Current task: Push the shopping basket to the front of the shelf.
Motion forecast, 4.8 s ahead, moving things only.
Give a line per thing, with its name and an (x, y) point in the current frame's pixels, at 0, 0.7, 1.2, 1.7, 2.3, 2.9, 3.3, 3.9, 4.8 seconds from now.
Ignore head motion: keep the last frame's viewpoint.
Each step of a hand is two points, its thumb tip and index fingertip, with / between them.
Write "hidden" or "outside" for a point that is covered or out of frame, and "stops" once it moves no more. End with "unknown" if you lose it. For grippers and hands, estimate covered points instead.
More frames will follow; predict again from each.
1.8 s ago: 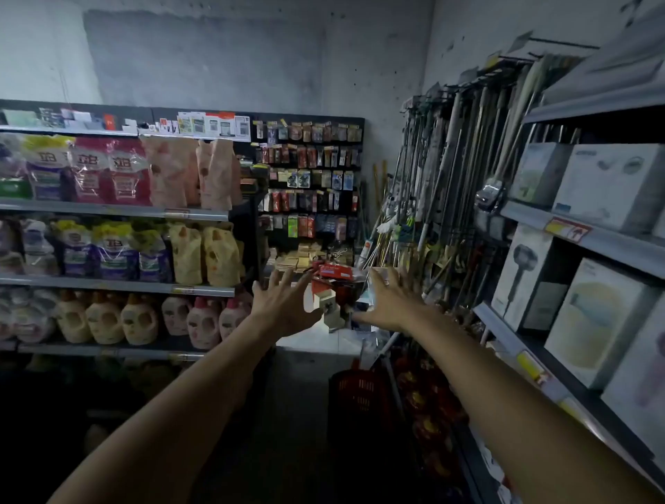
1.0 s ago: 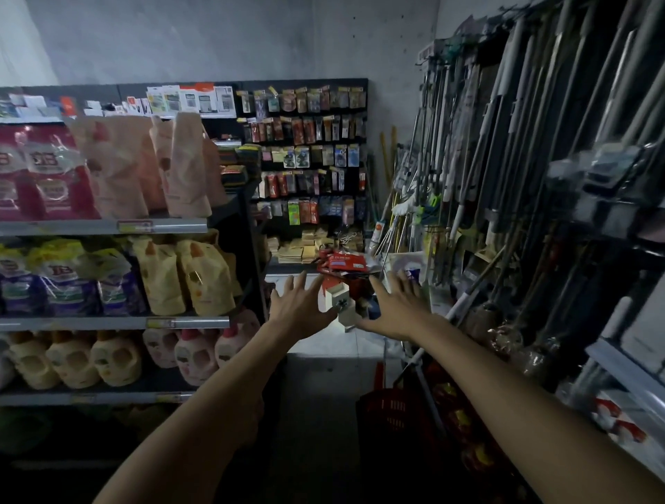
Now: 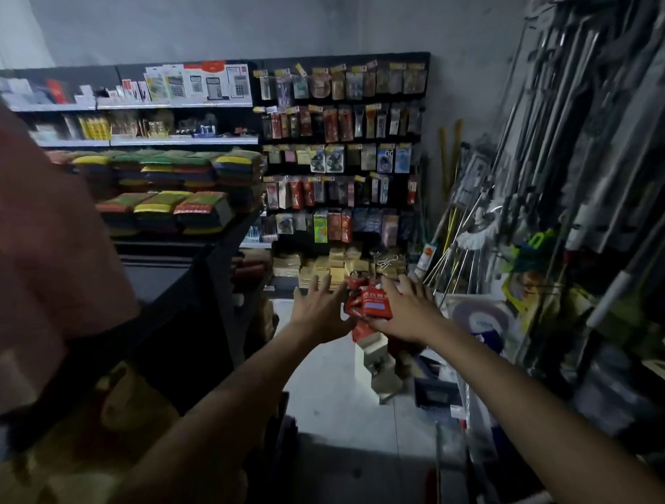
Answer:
left hand: (359, 321)/(348, 279) (348, 231)/(342, 214) (324, 210)/(317, 199) (276, 192)/(265, 182) (202, 197)/(193, 192) (133, 201)/(130, 204) (122, 205)/(114, 205) (120, 208)/(119, 205) (130, 263)/(137, 264)
right hand: (365, 322)/(384, 272) (367, 233)/(375, 208) (342, 209)/(346, 191) (289, 191)/(288, 177) (219, 194)/(214, 186) (155, 202)/(155, 203) (133, 208)/(132, 201) (128, 211)/(133, 206) (141, 268)/(154, 270)

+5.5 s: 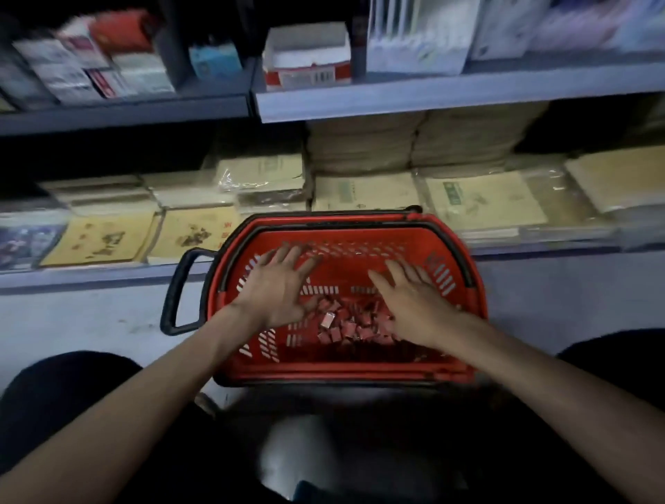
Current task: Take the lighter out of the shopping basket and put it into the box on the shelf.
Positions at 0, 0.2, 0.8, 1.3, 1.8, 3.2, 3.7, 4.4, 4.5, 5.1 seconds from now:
red shopping basket: (346, 299) (346, 299) (344, 304) (326, 279) (321, 279) stops
bunch of small red lighters: hidden hidden hidden hidden hidden hidden (300, 244) (275, 244) (277, 245) (266, 250)
left hand: (323, 300)/(319, 255) (308, 319)/(303, 270) (277, 301)/(286, 263) (261, 285)/(253, 265) (275, 296)/(271, 264) (294, 276)/(292, 286) (302, 228)/(325, 243) (279, 223)/(289, 231) (278, 223)/(290, 231) (264, 239)/(275, 241)
right hand: (376, 321)/(369, 265) (396, 334)/(394, 277) (410, 314)/(405, 270) (406, 270)/(394, 242) (370, 311)/(362, 269) (350, 305)/(348, 293) (308, 262)/(291, 242) (300, 248)/(268, 225) (303, 248)/(266, 223) (322, 307)/(304, 286)

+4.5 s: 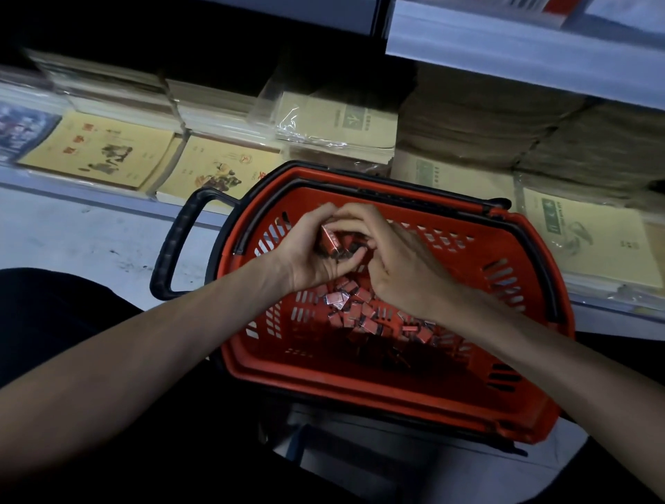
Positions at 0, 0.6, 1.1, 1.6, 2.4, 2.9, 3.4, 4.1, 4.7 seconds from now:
bunch of small red lighters: (343, 242) (317, 236) (313, 244) (314, 252) (362, 248) (344, 185) (407, 96) (359, 14) (368, 11)
small red lighter: hidden hidden hidden hidden hidden hidden (419, 49) outside outside
left hand: (349, 209)/(365, 227) (318, 221)/(332, 227) (316, 228)/(325, 233) (325, 230)/(328, 242) (369, 220)/(381, 231) (357, 152)/(384, 160) (413, 49)/(440, 59) outside outside
right hand: (379, 257)/(340, 210) (355, 310)/(339, 279) (343, 319)/(315, 282) (345, 315)/(337, 306) (358, 219)/(354, 208) (367, 204)/(347, 157) (419, 92)/(436, 48) outside outside

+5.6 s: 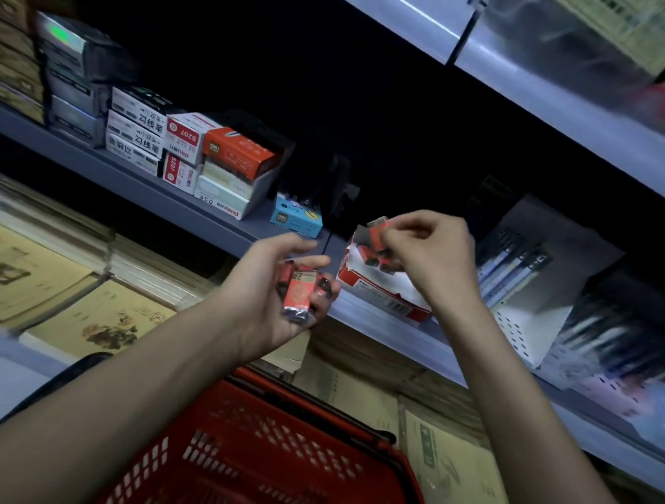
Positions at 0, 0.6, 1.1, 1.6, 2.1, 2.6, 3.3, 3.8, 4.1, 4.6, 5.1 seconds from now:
bunch of small red lighters: (301, 290) (304, 284) (297, 299) (313, 276) (338, 285) (344, 275) (362, 269) (350, 253) (355, 252) (300, 248) (342, 256)
small red lighter: hidden (296, 261) (315, 255) (394, 260) hidden hidden hidden hidden hidden hidden hidden
small red lighter: hidden hidden hidden hidden (357, 284) (395, 240) hidden hidden hidden hidden hidden
small red lighter: hidden hidden hidden hidden hidden hidden (387, 248) (406, 270) hidden hidden hidden
left hand: (326, 254)/(334, 266) (317, 273)/(328, 271) (305, 278)/(316, 276) (322, 252)/(322, 263) (353, 270)/(362, 273) (349, 270)/(354, 268) (369, 247)/(368, 257) (355, 254)/(355, 251) (356, 243)/(360, 244) (306, 232)/(334, 228) (353, 245)/(343, 234)
right hand: (383, 230)/(380, 231) (352, 234)/(343, 241) (319, 263)/(317, 252) (395, 261)/(395, 256) (364, 291)/(362, 278) (398, 243)/(398, 240) (412, 238)/(404, 239) (428, 284)/(411, 283) (386, 239)/(379, 243) (380, 255)/(382, 246) (372, 245)/(367, 245)

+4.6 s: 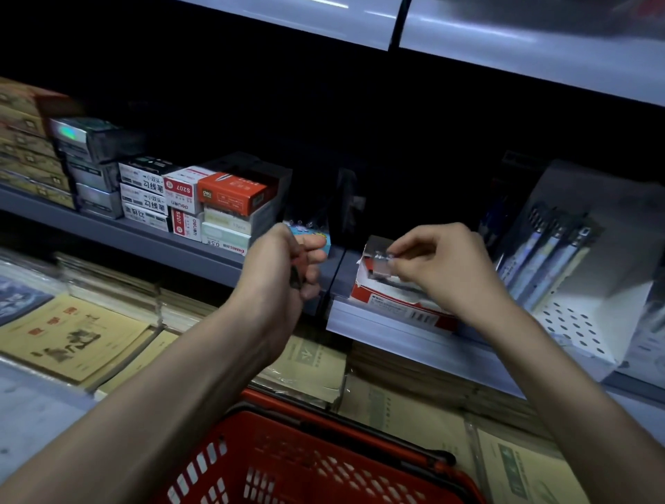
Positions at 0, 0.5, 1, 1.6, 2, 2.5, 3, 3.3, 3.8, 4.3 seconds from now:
bunch of small red lighters: (297, 274) (344, 274) hidden hidden hidden hidden hidden hidden hidden hidden
left hand: (302, 256)/(328, 247) (351, 261)/(343, 250) (337, 240)/(337, 229) (349, 345)/(339, 296) outside/(313, 431) outside outside outside outside outside
right hand: (391, 264)/(389, 255) (378, 256)/(373, 256) (400, 264)/(396, 253) (390, 313)/(395, 265) outside/(339, 459) outside outside outside outside outside

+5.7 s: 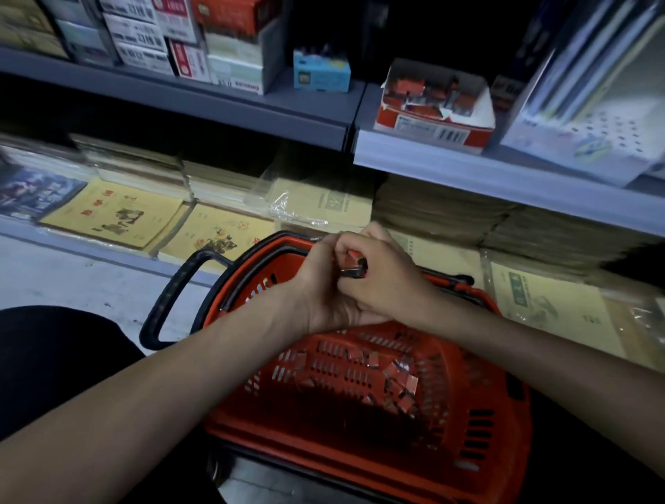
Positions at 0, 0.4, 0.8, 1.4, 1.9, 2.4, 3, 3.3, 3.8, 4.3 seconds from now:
bunch of small red lighters: (354, 266) (347, 240) (355, 201) (341, 196) (339, 183) (356, 176) (357, 180) (353, 181) (357, 158) (373, 198)
small red lighter: hidden hidden hidden hidden (394, 76) (415, 88) hidden hidden hidden hidden
small red lighter: hidden hidden hidden hidden hidden (376, 155) (415, 98) (425, 60) hidden hidden
small red lighter: hidden hidden hidden hidden hidden hidden hidden hidden (376, 123) (430, 89)
left hand: (354, 236)/(386, 257) (348, 218)/(367, 225) (334, 159)/(371, 171) (343, 156)/(352, 164) (342, 134)/(346, 146) (370, 150)/(376, 144) (375, 135)/(379, 143) (363, 145)/(381, 142) (369, 119)/(393, 130) (389, 154)/(406, 167)
right hand: (347, 280)/(348, 268) (336, 244)/(331, 226) (339, 194)/(342, 189) (341, 201)/(334, 179) (401, 89)/(413, 69) (431, 67)/(425, 72) (426, 99)/(432, 86) (438, 58)/(436, 35) (418, 66)/(405, 72) (428, 98)/(441, 84)

